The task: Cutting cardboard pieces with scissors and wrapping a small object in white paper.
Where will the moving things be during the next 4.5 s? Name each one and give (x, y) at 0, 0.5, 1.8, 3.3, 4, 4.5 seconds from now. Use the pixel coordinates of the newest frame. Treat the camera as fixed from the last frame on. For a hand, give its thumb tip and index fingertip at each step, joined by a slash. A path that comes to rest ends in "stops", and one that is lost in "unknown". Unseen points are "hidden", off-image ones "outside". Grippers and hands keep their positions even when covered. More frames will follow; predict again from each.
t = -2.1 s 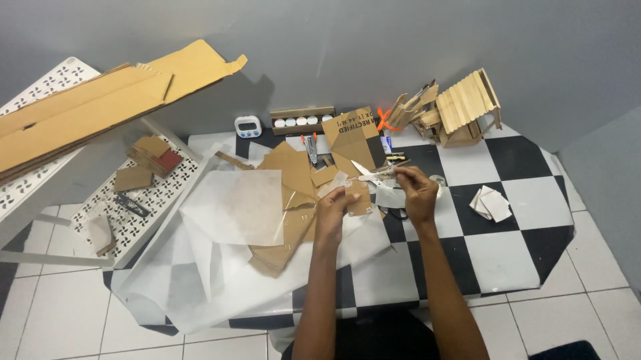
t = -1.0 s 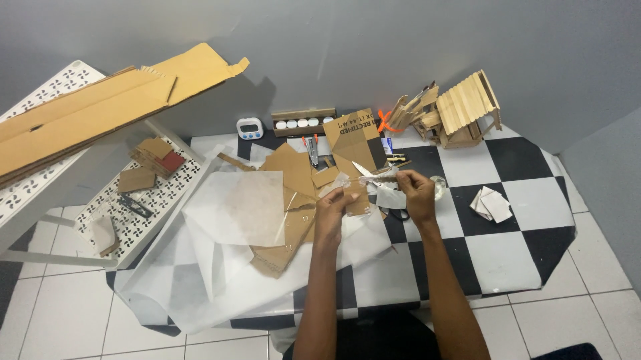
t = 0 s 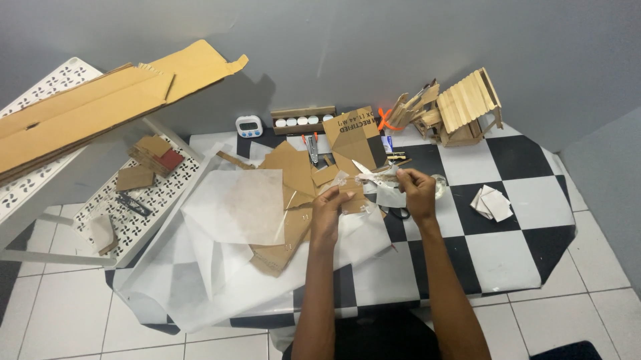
small cardboard rectangle: (355, 189) (352, 189) (341, 186) (339, 183) stops
thin glue spreader stick: (384, 176) (377, 176) (386, 183) (379, 187) (371, 190) (370, 189)
left hand: (356, 195)/(351, 184) (352, 196)/(347, 186) (335, 184)/(328, 179) (334, 181)/(322, 180) (332, 180)/(318, 182) (330, 181)/(317, 183)
right hand: (399, 171)/(393, 179) (391, 172)/(386, 181) (401, 178)/(395, 187) (395, 184)/(388, 191) (387, 185)/(381, 192) (384, 185)/(378, 191)

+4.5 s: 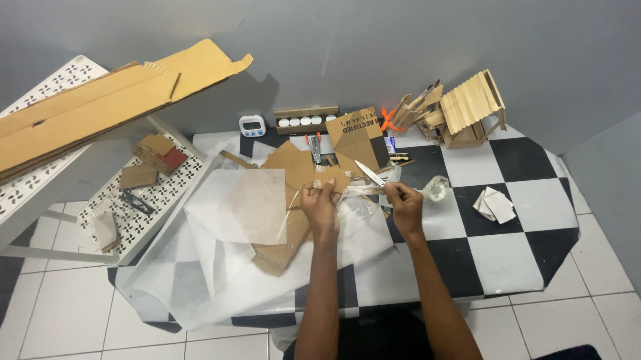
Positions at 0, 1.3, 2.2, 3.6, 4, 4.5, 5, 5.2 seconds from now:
small cardboard rectangle: (339, 182) (332, 182) (349, 196) (360, 198) (356, 199) (356, 197) (365, 179) (376, 161)
small white paper square: (392, 198) (392, 198) (392, 198) (377, 188) (369, 196) (364, 193) (367, 173) (376, 155)
left hand: (333, 180)/(320, 182) (326, 180)/(314, 181) (352, 197)/(345, 192) (371, 197)/(364, 195) (358, 194)/(360, 189) (352, 196)/(354, 189) (364, 175)/(359, 168) (375, 155)/(369, 147)
right hand: (387, 185)/(381, 191) (389, 189)/(383, 192) (455, 185)/(454, 186) (377, 192)/(381, 186) (373, 200)/(377, 198) (369, 197)/(374, 195) (370, 182)/(381, 173) (377, 165)/(385, 152)

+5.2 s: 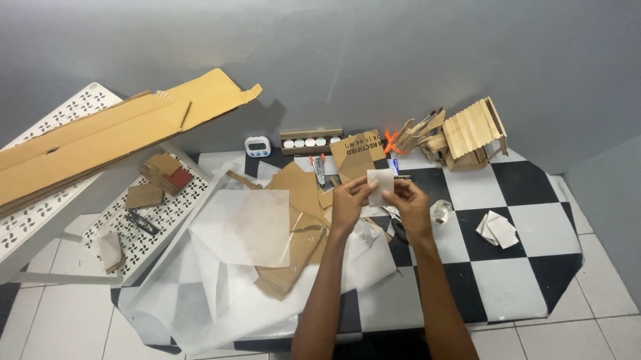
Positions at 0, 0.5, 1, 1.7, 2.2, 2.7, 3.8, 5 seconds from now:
black-handled scissors: (399, 228) (399, 228) (399, 228) (399, 228) (399, 228) (399, 228) (399, 228) (387, 207)
small cardboard rectangle: (380, 189) (375, 196) (378, 197) (380, 200) (375, 202) (373, 214) (345, 180) (340, 181)
small white paper square: (381, 186) (375, 194) (378, 195) (381, 198) (375, 200) (375, 214) (344, 178) (340, 180)
left hand: (379, 183)/(373, 175) (371, 191)/(366, 184) (373, 192)/(367, 185) (381, 212)/(371, 186) (375, 222)/(366, 188) (357, 203)/(353, 196) (348, 186)/(345, 178) (347, 187)/(340, 178)
right hand: (381, 193)/(389, 180) (388, 206)/(388, 195) (388, 210)/(392, 199) (389, 212)/(392, 202) (389, 211)/(387, 204) (381, 219)/(384, 215) (353, 192)/(357, 183) (404, 232)/(400, 214)

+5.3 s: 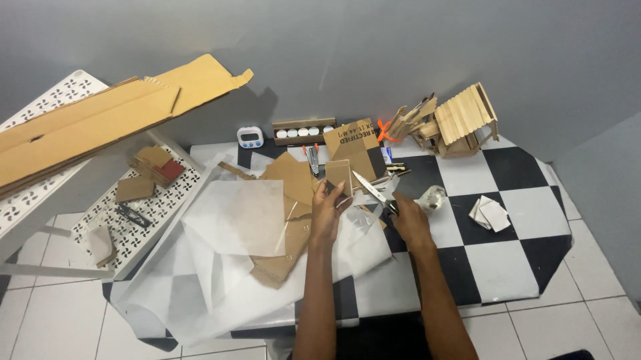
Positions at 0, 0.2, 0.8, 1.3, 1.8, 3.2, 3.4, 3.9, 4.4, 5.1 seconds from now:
black-handled scissors: (382, 198) (382, 203) (373, 224) (367, 226) (365, 219) (368, 207) (368, 203) (368, 202) (375, 200) (376, 202)
small cardboard rectangle: (339, 177) (335, 181) (336, 178) (335, 180) (336, 176) (343, 176) (347, 180) (348, 181) (357, 186) (357, 186)
left hand: (344, 183)/(340, 175) (339, 188)/(334, 180) (347, 192)/(336, 179) (348, 192)/(339, 182) (351, 188)/(340, 176) (354, 189)/(346, 179) (358, 194)/(350, 182) (359, 195)/(351, 183) (365, 200)/(358, 187) (366, 201)/(359, 188)
right hand: (393, 216)/(393, 195) (388, 220)/(390, 194) (365, 237)/(359, 216) (362, 244)/(355, 222) (362, 239)/(356, 219) (357, 224)/(357, 213) (357, 219)/(358, 209) (357, 221)/(359, 210) (361, 213)/(362, 205) (362, 215)/(360, 208)

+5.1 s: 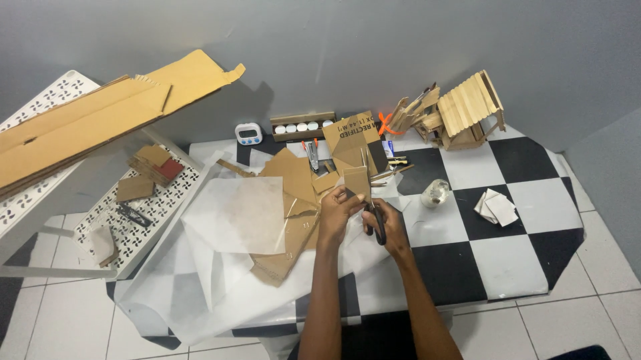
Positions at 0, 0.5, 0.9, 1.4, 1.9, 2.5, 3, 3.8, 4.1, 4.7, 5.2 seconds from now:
black-handled scissors: (373, 200) (372, 199) (380, 196) (365, 207) (362, 209) (361, 208) (364, 205) (366, 201) (366, 201) (372, 199) (363, 208)
small cardboard rectangle: (357, 183) (356, 182) (349, 180) (336, 178) (337, 175) (338, 174) (342, 177) (344, 179) (344, 179) (344, 180) (335, 168)
left hand: (365, 198)/(358, 184) (365, 197)/(359, 184) (354, 192)/(343, 179) (341, 184)/(335, 177) (347, 180)/(336, 172) (349, 181)/(338, 173) (352, 181)/(341, 173) (356, 184)/(344, 175) (356, 183)/(344, 174) (353, 183)/(343, 176) (344, 175)/(338, 168)
right hand: (361, 212)/(359, 205) (360, 212)/(361, 204) (369, 206)/(370, 200) (358, 222)/(354, 210) (353, 225)/(350, 212) (353, 224)/(352, 211) (354, 219)/(353, 209) (356, 214)/(356, 206) (354, 214)/(356, 206) (361, 213)/(363, 205) (354, 225)/(352, 210)

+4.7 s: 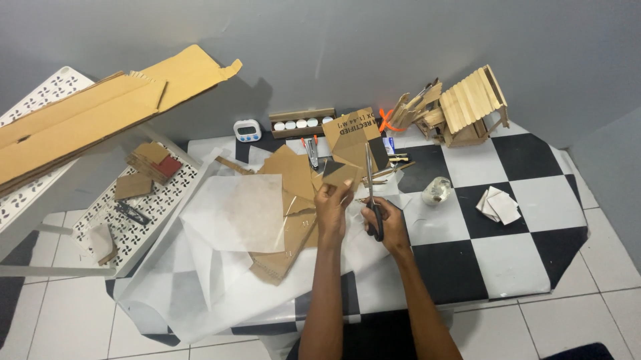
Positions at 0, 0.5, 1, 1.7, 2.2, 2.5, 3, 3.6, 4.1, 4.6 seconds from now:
black-handled scissors: (372, 197) (363, 206) (360, 207) (361, 205) (362, 204) (366, 199) (369, 200) (371, 199) (375, 198) (359, 205)
small cardboard rectangle: (344, 178) (335, 166) (335, 167) (338, 168) (339, 170) (349, 174) (353, 178) (356, 180) (340, 173) (330, 172)
left hand: (352, 181)/(343, 173) (343, 173)/(338, 165) (348, 173)/(341, 167) (351, 176)/(344, 168) (351, 178)/(345, 169) (358, 183)/(352, 173) (363, 188)/(353, 173) (365, 189)/(355, 174) (348, 181)/(340, 171) (340, 177)/(333, 172)
right hand: (361, 211)/(362, 203) (353, 223)/(352, 208) (353, 226)/(353, 211) (352, 222)/(353, 209) (352, 220)/(353, 209) (358, 213)/(357, 203) (358, 212)/(357, 203) (359, 213)/(361, 203) (364, 209)/(364, 200) (350, 224)/(348, 206)

